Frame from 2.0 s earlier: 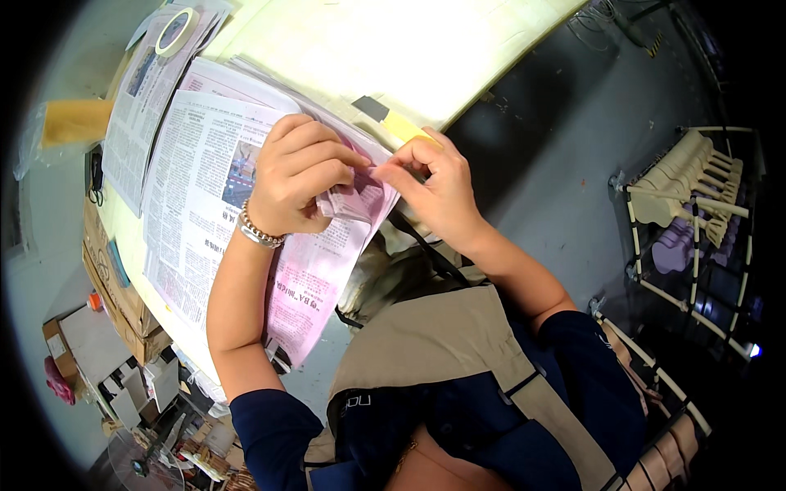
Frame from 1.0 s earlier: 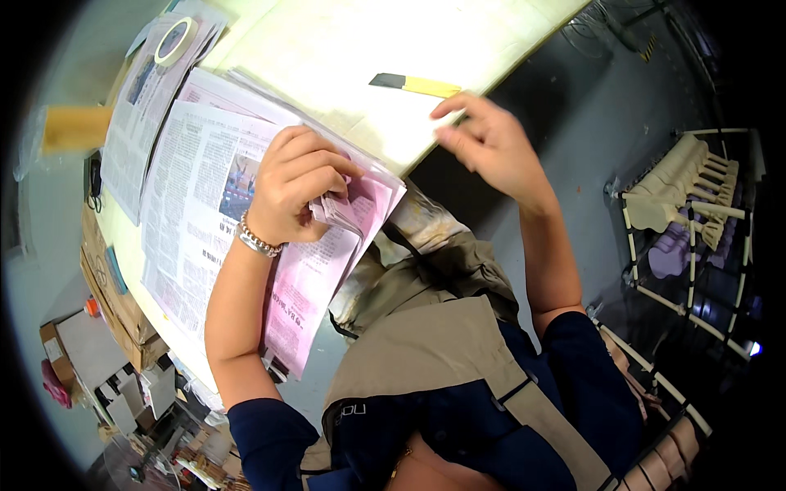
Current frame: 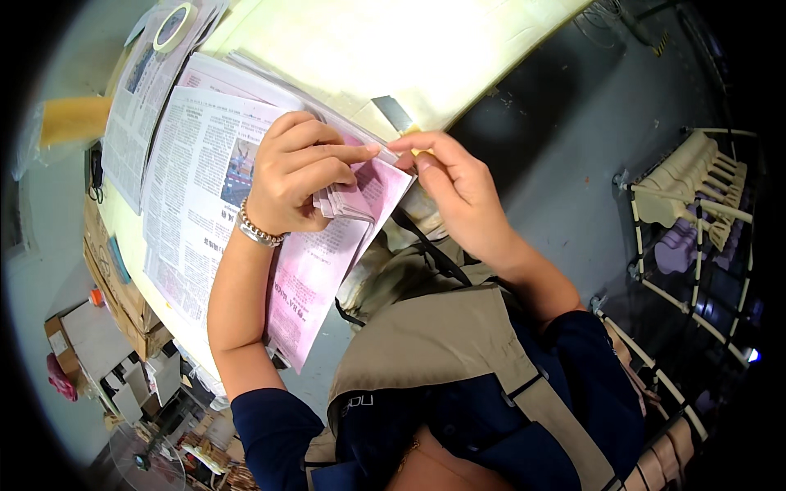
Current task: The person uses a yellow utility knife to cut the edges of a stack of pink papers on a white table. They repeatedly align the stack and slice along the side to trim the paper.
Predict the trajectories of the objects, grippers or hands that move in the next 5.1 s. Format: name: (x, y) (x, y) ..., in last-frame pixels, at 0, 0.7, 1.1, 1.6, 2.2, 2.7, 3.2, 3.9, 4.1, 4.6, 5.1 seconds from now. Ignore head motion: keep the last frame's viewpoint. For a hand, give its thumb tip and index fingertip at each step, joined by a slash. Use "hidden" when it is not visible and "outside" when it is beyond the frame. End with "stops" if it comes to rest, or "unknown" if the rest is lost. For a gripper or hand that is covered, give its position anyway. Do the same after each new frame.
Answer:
yellow utility knife: (405, 126) (390, 138) (390, 135) (454, 147) (443, 142) (433, 164) (347, 286) (459, 213) (476, 154) (447, 168) (444, 163)
stack of pink and white newspaper sheets: (264, 221) (261, 221) (264, 222) (266, 221) (267, 222) (262, 221) (258, 251) (258, 224) stops
left hand: (333, 196)/(332, 182) (340, 198)/(329, 179) (332, 197)/(322, 183) (329, 191)/(335, 174) (328, 183)/(345, 170) (342, 194)/(351, 165) (328, 137)/(320, 140) (309, 169)/(333, 163) (317, 178)/(332, 168) (337, 197)/(337, 174) (325, 185)/(336, 175)
right hand: (415, 160)/(397, 138) (373, 176)/(381, 175) (367, 179)/(383, 178) (465, 140)/(464, 141) (442, 129)/(443, 133) (432, 150)/(432, 155) (353, 281)/(353, 276) (472, 207)/(470, 214) (488, 159)/(463, 173) (468, 176)/(438, 182) (463, 173)/(436, 182)

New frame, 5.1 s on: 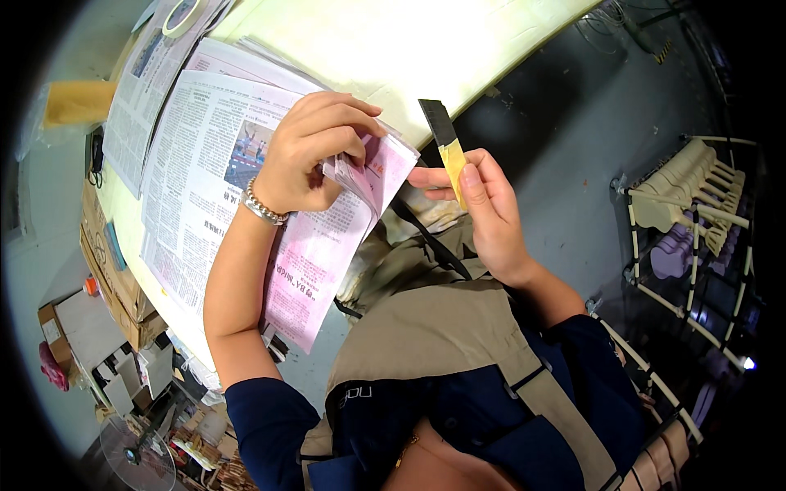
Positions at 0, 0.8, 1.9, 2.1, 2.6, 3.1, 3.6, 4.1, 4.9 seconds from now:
yellow utility knife: (450, 150) (453, 147) (448, 130) (429, 140) (430, 161) (341, 288) (425, 243) (469, 138) (444, 138)
stack of pink and white newspaper sheets: (265, 200) (266, 202) (271, 202) (270, 201) (266, 205) (253, 216) (262, 202) (267, 209) (265, 202)
left hand: (330, 170)/(343, 158) (340, 184)/(339, 164) (341, 178)/(348, 162) (339, 171)/(359, 157) (341, 168)/(360, 152) (334, 114)/(319, 120) (325, 152)/(336, 148) (330, 158)/(354, 145) (337, 167)/(342, 161)
right hand: (468, 161)/(441, 170) (472, 157)/(444, 164) (451, 112)/(449, 121) (423, 129)/(422, 137) (429, 148)/(426, 155) (345, 286)/(345, 283) (433, 235)/(433, 241) (483, 141)/(454, 152) (463, 141)/(434, 153)

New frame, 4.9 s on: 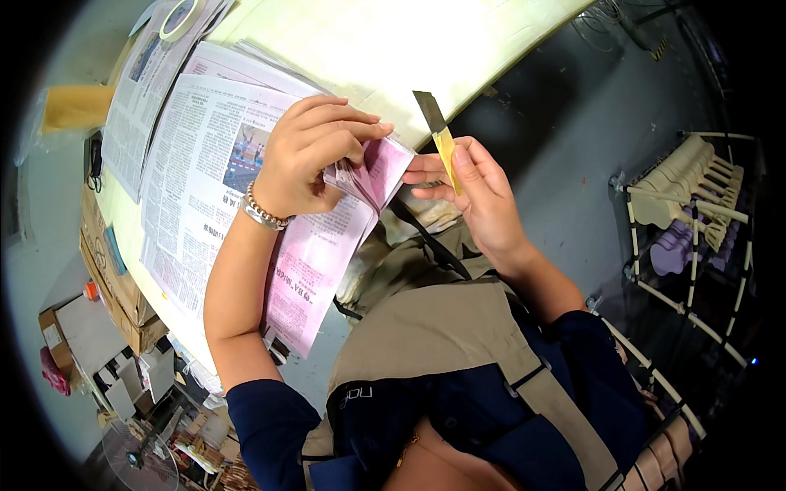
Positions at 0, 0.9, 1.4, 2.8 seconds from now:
yellow utility knife: (441, 139) (452, 133) (449, 126) (366, 250)
left hand: (335, 169)/(340, 163) (335, 175)/(336, 166) (340, 180)/(338, 165) (337, 134)/(327, 131)
right hand: (460, 141)/(431, 153) (471, 131)/(457, 126) (458, 109)/(457, 111) (376, 239)/(370, 237)

